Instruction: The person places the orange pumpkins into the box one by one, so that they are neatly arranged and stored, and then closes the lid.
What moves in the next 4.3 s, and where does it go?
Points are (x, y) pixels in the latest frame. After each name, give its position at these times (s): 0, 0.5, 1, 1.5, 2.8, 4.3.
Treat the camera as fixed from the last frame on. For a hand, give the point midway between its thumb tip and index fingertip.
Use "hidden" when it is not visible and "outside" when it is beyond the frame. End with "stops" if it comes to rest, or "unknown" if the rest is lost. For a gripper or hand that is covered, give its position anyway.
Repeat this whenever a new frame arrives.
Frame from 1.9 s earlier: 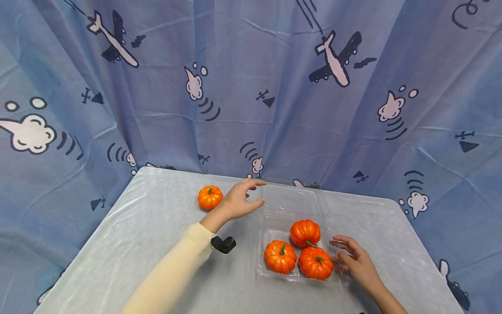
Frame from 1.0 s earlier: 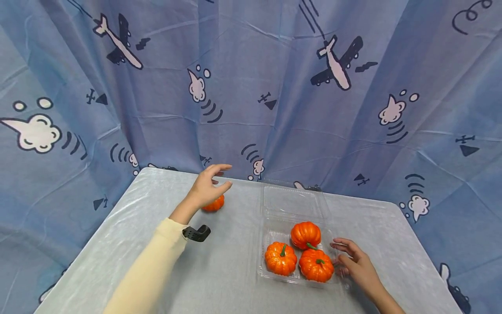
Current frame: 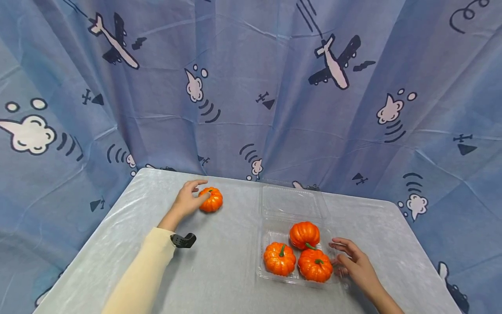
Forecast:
small orange pumpkin: (210, 200) (211, 200) (211, 200) (210, 200) (225, 202) (274, 214)
left hand: (217, 187) (217, 191) (217, 193) (217, 193) (231, 197) (282, 211)

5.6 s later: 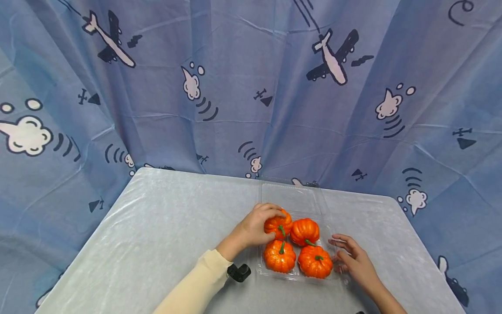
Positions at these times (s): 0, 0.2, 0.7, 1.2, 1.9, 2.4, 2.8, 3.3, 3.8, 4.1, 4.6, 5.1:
left hand: (289, 225) (289, 225) (288, 226) (289, 225) (287, 220) (288, 223) (287, 225) (287, 225) (285, 226) (285, 227) (285, 226) (279, 204)

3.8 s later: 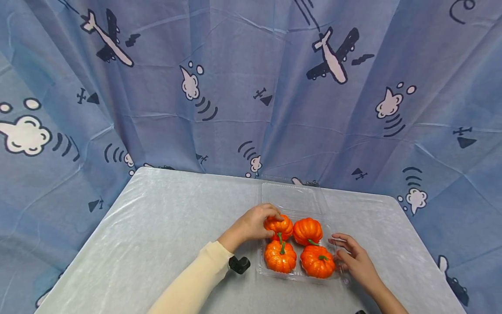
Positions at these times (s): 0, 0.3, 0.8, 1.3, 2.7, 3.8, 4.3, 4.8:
clear plastic hinged box lid: (291, 198) (291, 198) (291, 198) (291, 198) (291, 198) (291, 197) (292, 190) (294, 185)
left hand: (285, 226) (285, 227) (285, 226) (279, 203) (270, 193) stops

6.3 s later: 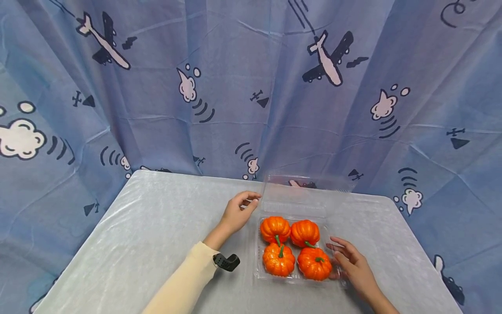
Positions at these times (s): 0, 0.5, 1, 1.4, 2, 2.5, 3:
clear plastic hinged box lid: (303, 193) (304, 204) (304, 226) (304, 241) (299, 246) stops
left hand: (267, 199) (266, 207) (266, 222) (266, 231) (266, 240) (267, 253) (269, 257)
right hand: (340, 242) (342, 246) (346, 252) (355, 250) (353, 262) (350, 269) (348, 268)

